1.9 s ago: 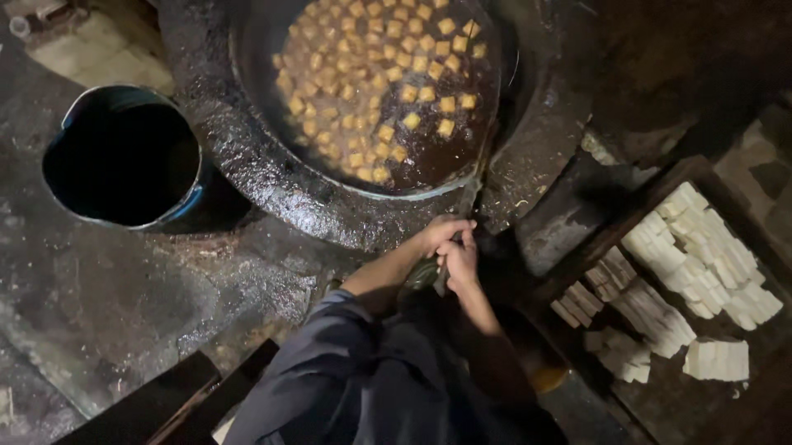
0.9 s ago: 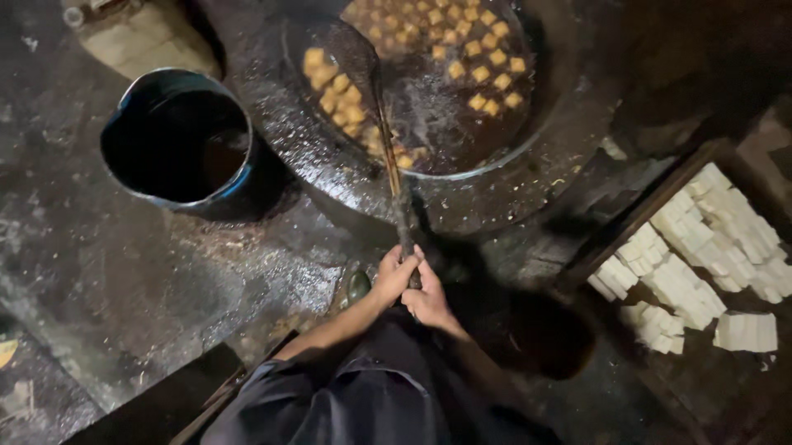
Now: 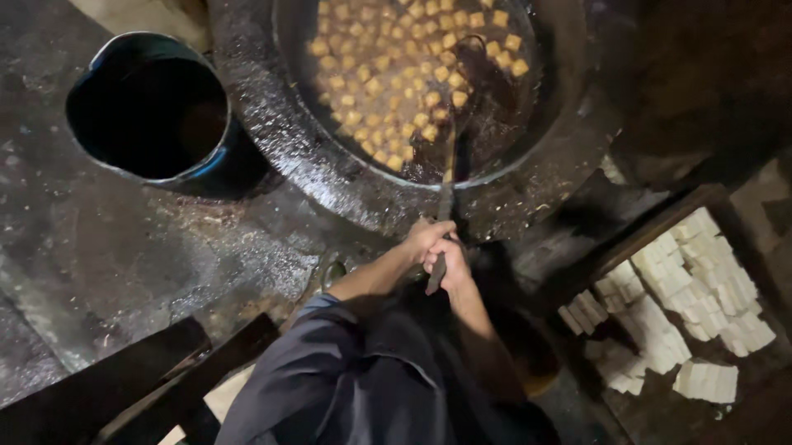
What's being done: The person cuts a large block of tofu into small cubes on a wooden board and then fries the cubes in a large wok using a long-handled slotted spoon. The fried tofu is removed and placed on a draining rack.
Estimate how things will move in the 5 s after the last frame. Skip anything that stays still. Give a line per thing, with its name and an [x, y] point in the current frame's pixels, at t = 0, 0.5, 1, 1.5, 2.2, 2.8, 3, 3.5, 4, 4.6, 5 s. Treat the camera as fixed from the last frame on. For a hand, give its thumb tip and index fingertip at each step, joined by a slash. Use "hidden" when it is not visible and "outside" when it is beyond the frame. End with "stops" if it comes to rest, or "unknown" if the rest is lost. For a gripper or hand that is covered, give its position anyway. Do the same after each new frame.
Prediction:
long-handled wire skimmer: [449, 163] [397, 170] [389, 178] [461, 213] [384, 208] [201, 152] [227, 167] [191, 155] [174, 154] stops
left hand: [453, 223]/[452, 235] [401, 251]/[404, 254] [399, 258]/[402, 263] [462, 299]/[455, 307] [428, 295]/[425, 296] [248, 193]/[254, 198] [263, 200]/[274, 208] [196, 198]/[236, 218] [243, 246]/[258, 259] [234, 311]/[230, 326] [256, 303]/[259, 297]
right hand: [436, 246]/[439, 233] [378, 287]/[391, 241] [379, 292]/[395, 251] [450, 343]/[448, 315] [437, 355]/[421, 354] [272, 252]/[271, 226] [323, 277]/[335, 255] [353, 415]/[367, 403] outside [359, 444]/[363, 439] [386, 427]/[390, 420]

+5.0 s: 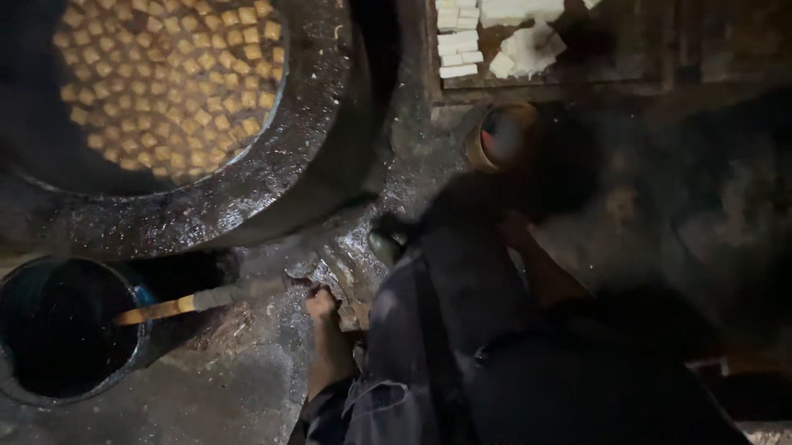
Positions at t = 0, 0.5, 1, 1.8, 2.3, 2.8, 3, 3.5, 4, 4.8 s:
left hand: [326, 282]/[323, 278] [368, 279]/[364, 279] [387, 262]/[378, 262] [397, 261]/[387, 263] [399, 258]/[394, 261] [404, 259]/[401, 264] [400, 258]/[396, 264] [400, 256]/[394, 258] [407, 241]/[393, 246] [360, 256]/[362, 260]
right hand: [497, 227]/[496, 221] [520, 103]/[514, 90] [504, 81]/[492, 71] [524, 79]/[508, 82] [530, 71]/[512, 79] [513, 74]/[498, 63] [504, 76]/[493, 59] [507, 82]/[500, 64] [517, 82]/[502, 50] [575, 165]/[569, 146]

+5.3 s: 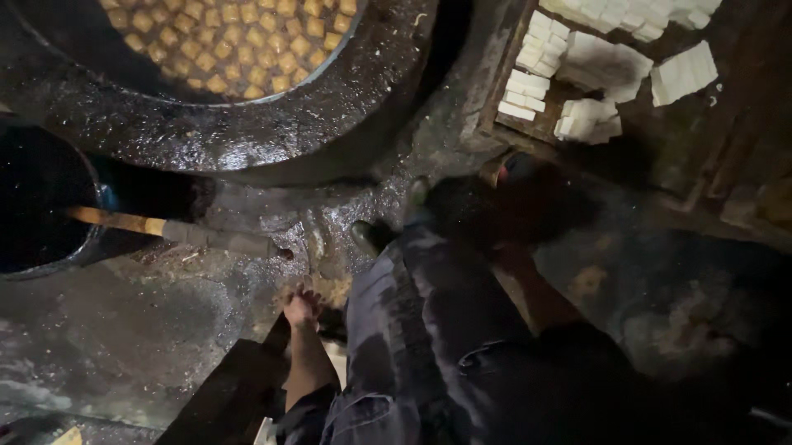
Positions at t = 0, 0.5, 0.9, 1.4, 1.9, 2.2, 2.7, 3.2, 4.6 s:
long-handled wire skimmer: [146, 225] [146, 225] [146, 225] [108, 227] [143, 107] [179, 69] [185, 73] [191, 73] outside
left hand: [299, 281]/[306, 275] [281, 285]/[289, 283] [194, 262]/[211, 248] [198, 223]/[207, 222] [259, 160]/[263, 152] [279, 115]/[286, 119] [272, 112]/[284, 122] [275, 112]/[286, 124] [346, 67]/[350, 72]
right hand: [492, 251]/[497, 235] [444, 205]/[446, 191] [288, 209]/[281, 199] [210, 242]/[220, 239] [271, 207]/[260, 169] [280, 167]/[270, 137] [274, 159]/[267, 125] [274, 155]/[267, 132] [329, 109]/[335, 70]

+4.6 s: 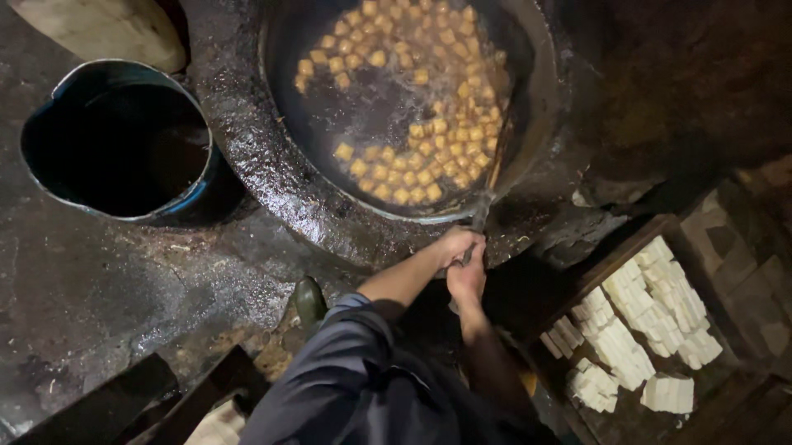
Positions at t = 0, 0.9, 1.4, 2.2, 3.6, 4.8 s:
long-handled wire skimmer: [495, 167] [409, 174] [541, 186] [425, 178] [418, 165] [473, 190]
left hand: [483, 238]/[481, 242] [429, 251]/[414, 251] [520, 248]/[517, 255] [424, 253]/[418, 259] [415, 230]/[410, 237] [467, 243]/[460, 255]
right hand: [452, 256]/[477, 236] [409, 287]/[421, 253] [492, 268]/[516, 249] [401, 286]/[414, 256] [393, 261]/[397, 237] [443, 266]/[451, 245]

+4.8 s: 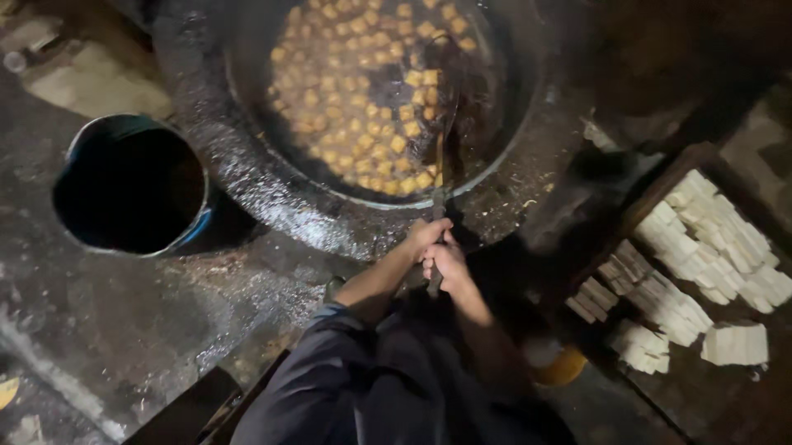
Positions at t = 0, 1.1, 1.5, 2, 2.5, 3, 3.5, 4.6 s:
long-handled wire skimmer: [439, 167] [471, 143] [464, 168] [357, 155] [394, 166] [506, 164] [414, 159] [495, 168]
left hand: [448, 221]/[446, 235] [473, 220]/[475, 224] [470, 227]/[467, 237] [369, 216]/[371, 222] [419, 243]/[420, 241] [502, 216]/[495, 229] [425, 213]/[418, 221] [491, 221]/[484, 232]
right hand: [427, 251]/[433, 227] [457, 256]/[478, 224] [447, 255]/[451, 236] [352, 254]/[358, 223] [412, 279]/[428, 242] [479, 239]/[485, 224] [409, 251]/[410, 222] [467, 247]/[479, 222]

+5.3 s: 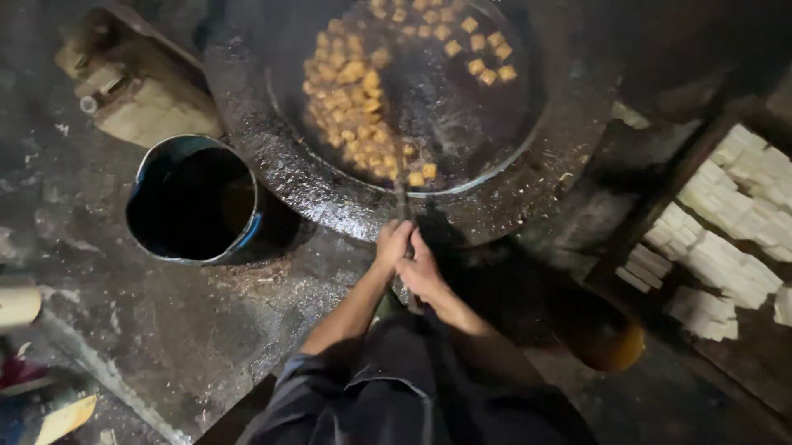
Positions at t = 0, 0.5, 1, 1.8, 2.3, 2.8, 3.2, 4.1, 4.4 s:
long-handled wire skimmer: [398, 167] [438, 153] [463, 170] [382, 186] [516, 150] [439, 188] [397, 190] [374, 98] [402, 196]
left hand: [409, 222]/[411, 229] [450, 220]/[454, 224] [473, 221]/[471, 234] [412, 255]/[416, 256] [513, 213]/[516, 216] [468, 238]/[463, 249] [413, 257]/[404, 250] [302, 311]/[298, 297] [321, 329]/[315, 312]
right hand: [398, 262]/[410, 227] [443, 262]/[460, 223] [455, 251]/[457, 231] [408, 298]/[419, 256] [491, 248]/[517, 213] [456, 264]/[454, 261] [433, 238]/[431, 245] [399, 166]/[396, 169] [432, 286]/[428, 288]

